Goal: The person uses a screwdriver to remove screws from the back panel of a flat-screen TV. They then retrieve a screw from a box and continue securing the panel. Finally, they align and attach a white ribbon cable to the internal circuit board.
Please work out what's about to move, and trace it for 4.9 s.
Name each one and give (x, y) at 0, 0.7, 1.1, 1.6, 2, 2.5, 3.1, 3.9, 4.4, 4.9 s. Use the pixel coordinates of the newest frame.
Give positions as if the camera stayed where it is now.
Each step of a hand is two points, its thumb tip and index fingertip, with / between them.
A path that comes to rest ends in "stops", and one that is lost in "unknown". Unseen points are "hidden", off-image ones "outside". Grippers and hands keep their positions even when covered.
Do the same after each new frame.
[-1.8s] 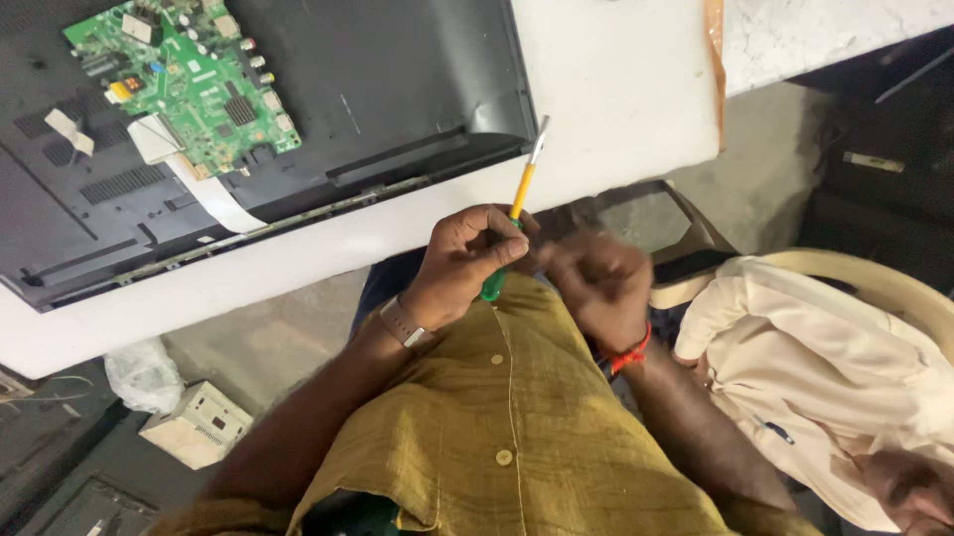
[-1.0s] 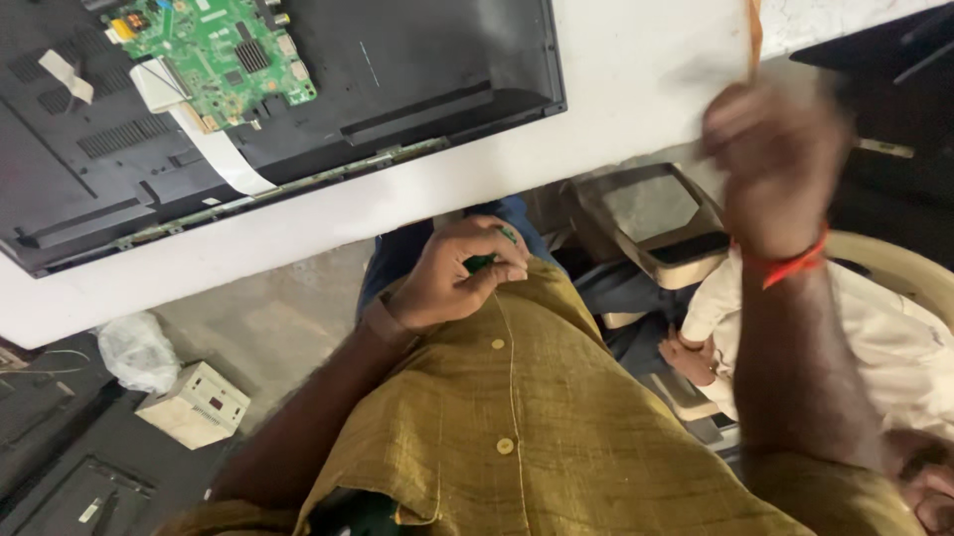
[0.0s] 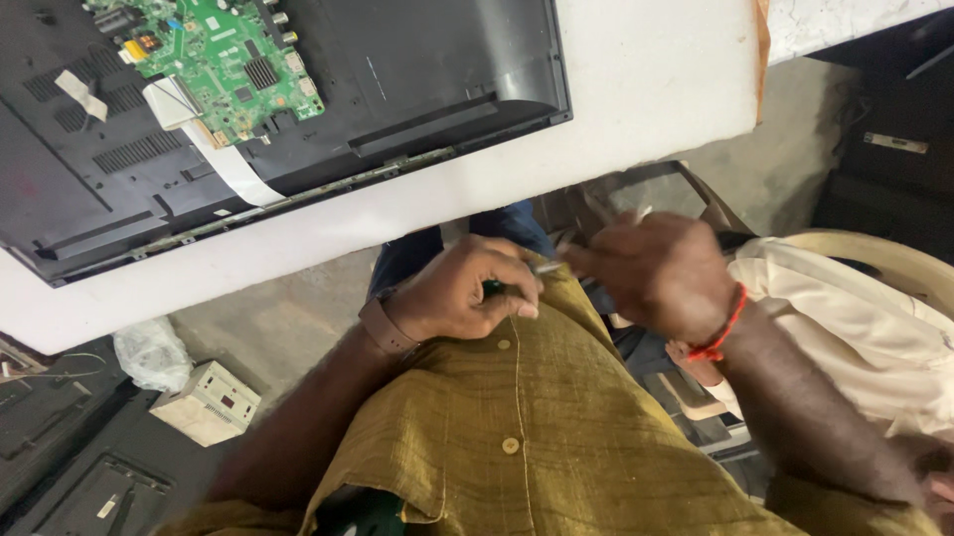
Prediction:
green-handled screwdriver with yellow shaft: (546, 268) (747, 240) (657, 223) (669, 219) (651, 224) (645, 197) (637, 168) (609, 151) stops
small dark screw: hidden hidden hidden (565, 169) (569, 158) (578, 131) (570, 114) (566, 113) (562, 111) (556, 112)
left hand: (527, 304)/(533, 309) (506, 184)/(516, 183) (533, 168)/(548, 172) (546, 165)/(559, 167) (557, 160)/(569, 161) (572, 143)/(589, 146) (577, 135)/(595, 139) (578, 136)/(592, 119) (563, 162)/(560, 127) (559, 170)/(560, 135)
right hand: (593, 244)/(559, 247) (667, 219)/(700, 205) (627, 219)/(699, 196) (635, 219)/(705, 206) (620, 224)/(673, 218) (615, 194)/(669, 194) (612, 163)/(662, 160) (603, 176)/(641, 159) (610, 170)/(619, 143) (593, 168)/(628, 140)

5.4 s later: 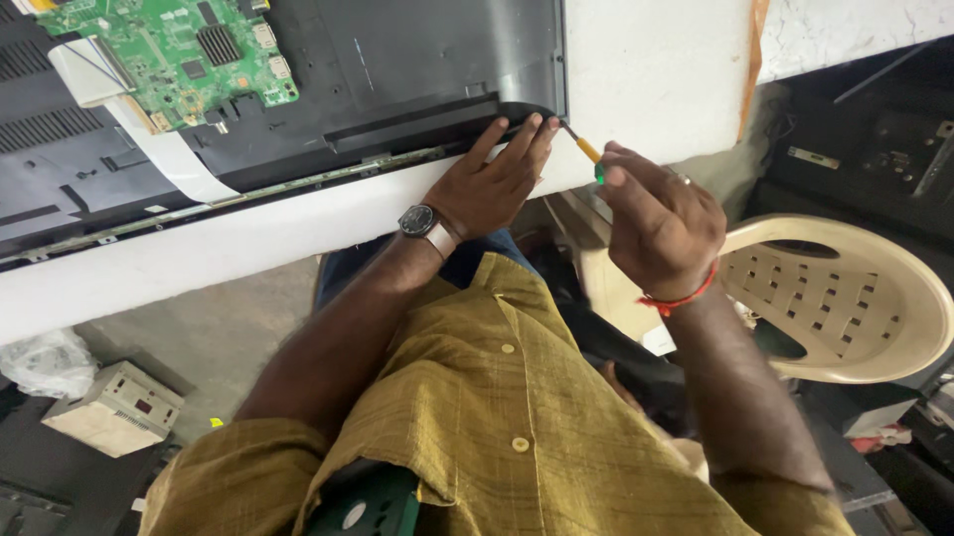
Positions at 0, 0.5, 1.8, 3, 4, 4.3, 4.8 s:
green-handled screwdriver with yellow shaft: (601, 168) (607, 161) (678, 100) outside outside (35, 209) (47, 371)
left hand: (542, 175)/(542, 139) (538, 174)/(547, 136) (576, 192)/(590, 157) outside outside outside (82, 427)/(43, 385)
right hand: (609, 166)/(613, 158) (598, 166)/(630, 149) (650, 112)/(697, 57) unknown

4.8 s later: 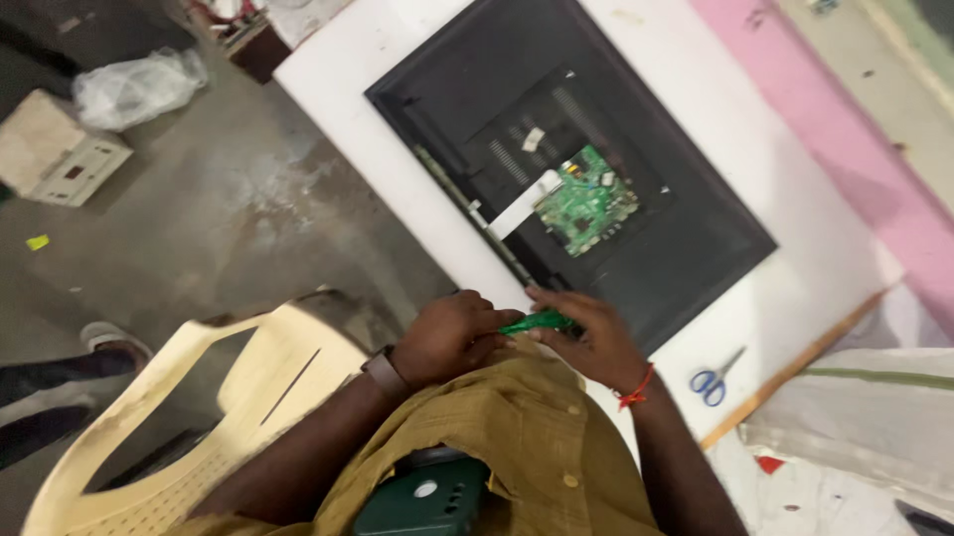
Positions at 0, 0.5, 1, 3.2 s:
green-handled screwdriver with yellow shaft: (534, 322) (525, 340) (476, 261) hidden
left hand: (505, 344)/(519, 319) (451, 333)/(453, 328) (360, 225)/(358, 224) outside
right hand: (533, 334)/(531, 289) (533, 357)/(532, 335) (475, 273)/(479, 264) outside

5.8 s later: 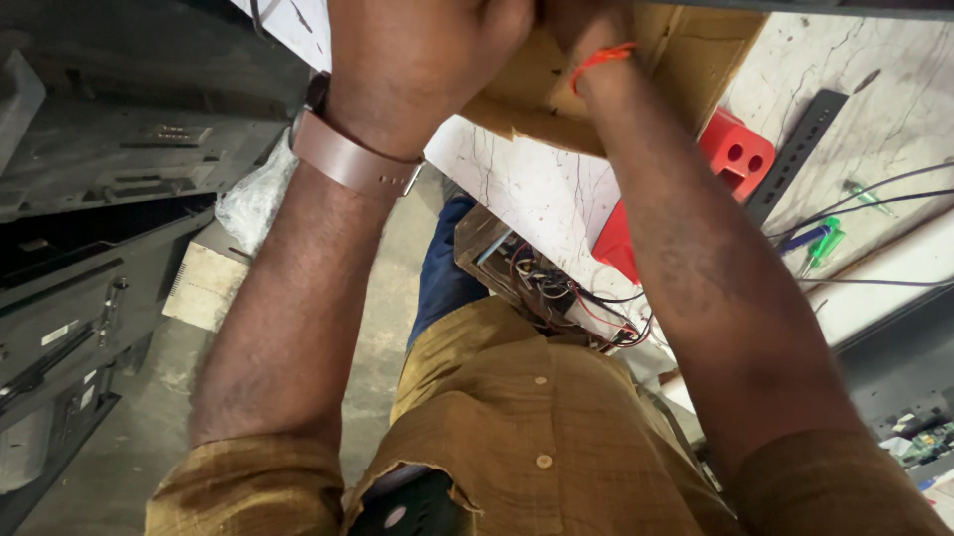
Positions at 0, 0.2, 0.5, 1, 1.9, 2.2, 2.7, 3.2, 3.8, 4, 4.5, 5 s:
green-handled screwdriver with yellow shaft: hidden hidden hidden hidden hidden hidden hidden hidden outside outside outside (806, 327)
black plastic vented cover: hidden hidden hidden (752, 38) (721, 53) (705, 49) (708, 49) (773, 139) hidden hidden hidden hidden
right hand: (502, 4)/(500, 3) (457, 1)/(444, 5) (408, 7)/(390, 10) (577, 68)/(590, 58) (576, 138)/(552, 133) (562, 128)/(558, 116) (775, 295)/(773, 297) (759, 455)/(765, 447) (740, 446)/(755, 434) (748, 449)/(766, 433) (757, 405)/(770, 409) (763, 310)/(779, 311)

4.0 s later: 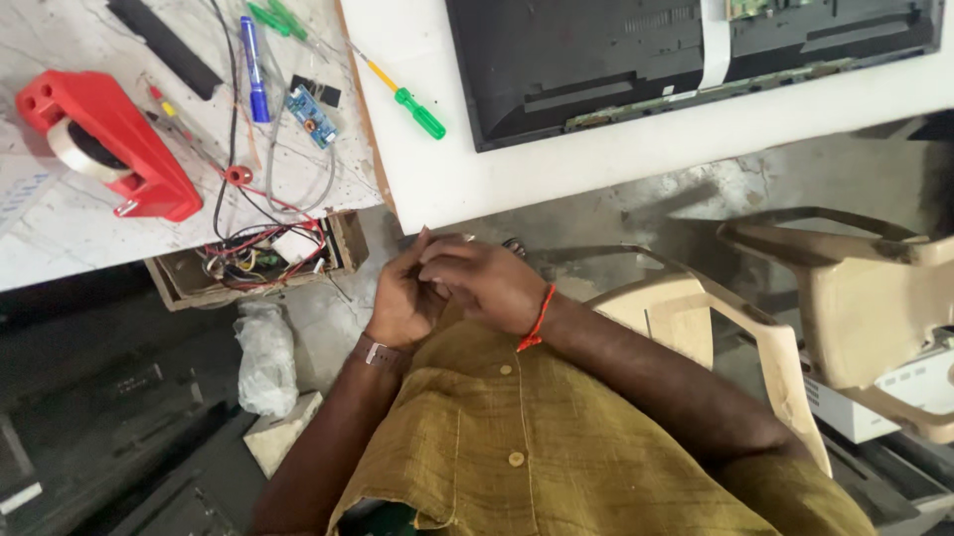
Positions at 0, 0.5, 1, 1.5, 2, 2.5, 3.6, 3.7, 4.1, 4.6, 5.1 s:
green-handled screwdriver with yellow shaft: (404, 98) (404, 98) (313, 170) (499, 253) (520, 241) (496, 225) (413, 231) (414, 228) (423, 207) (418, 210) (429, 209)
small dark screw: hidden hidden hidden (443, 233) (468, 236) (460, 203) (365, 255) (365, 253) (379, 234) (371, 234) (380, 227)
left hand: (419, 231)/(444, 237) (379, 254)/(390, 251) (351, 259)/(365, 256) (422, 243)/(436, 232) (461, 244)/(472, 233) (456, 214)/(473, 202) (440, 238)/(460, 218) (441, 249)/(456, 228) (453, 253)/(462, 238) (455, 252)/(460, 253) (446, 254)/(455, 242)
right hand: (453, 299)/(422, 276) (389, 263)/(379, 259) (357, 174)/(371, 159) (545, 255)/(531, 228) (551, 245)/(538, 228) (508, 245)/(495, 233) (417, 242)/(371, 238) (422, 252)/(372, 224) (436, 217)/(388, 211) (422, 220)/(372, 215) (434, 207)/(382, 205)

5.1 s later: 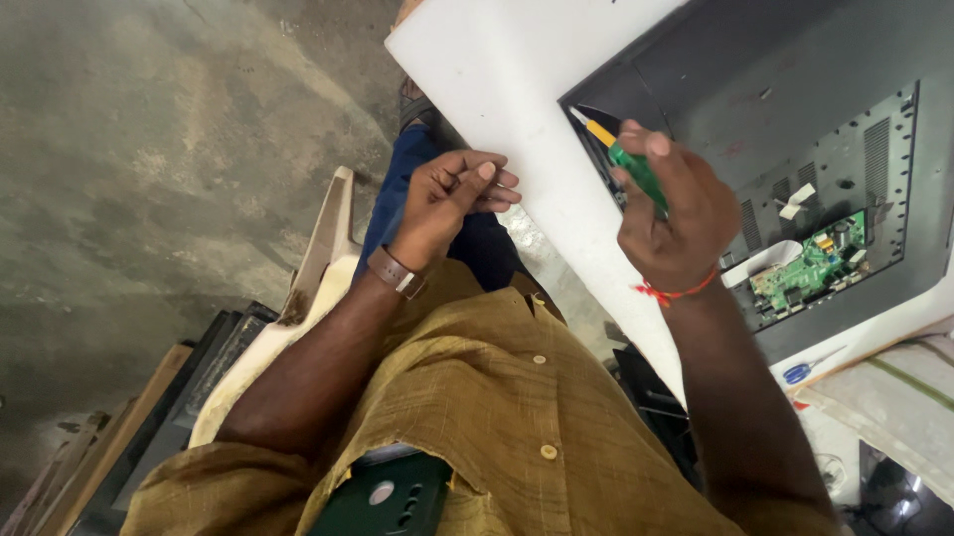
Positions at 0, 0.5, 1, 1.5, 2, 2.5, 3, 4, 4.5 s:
green-handled screwdriver with yellow shaft: (620, 153) (616, 152) (692, 303) (687, 381) (677, 383) (696, 395) (704, 396) (727, 388) (733, 383)
small dark screw: hidden hidden hidden (599, 296) (610, 312) (651, 333) (658, 337) (698, 340) (727, 353)
left hand: (488, 167)/(502, 165) (490, 172)/(492, 170) (516, 185)/(532, 194) (592, 287)/(598, 296) (606, 304)/(609, 313) (651, 324)/(651, 331) (660, 329)/(656, 336) (671, 339)/(671, 343) (659, 344)/(660, 345)
right hand: (626, 158)/(657, 117) (619, 151)/(643, 129) (696, 313)/(808, 323) (682, 386)/(741, 403) (670, 387)/(710, 400) (693, 396)/(725, 417) (698, 399)/(730, 420) (715, 392)/(752, 412) (717, 384)/(759, 401)

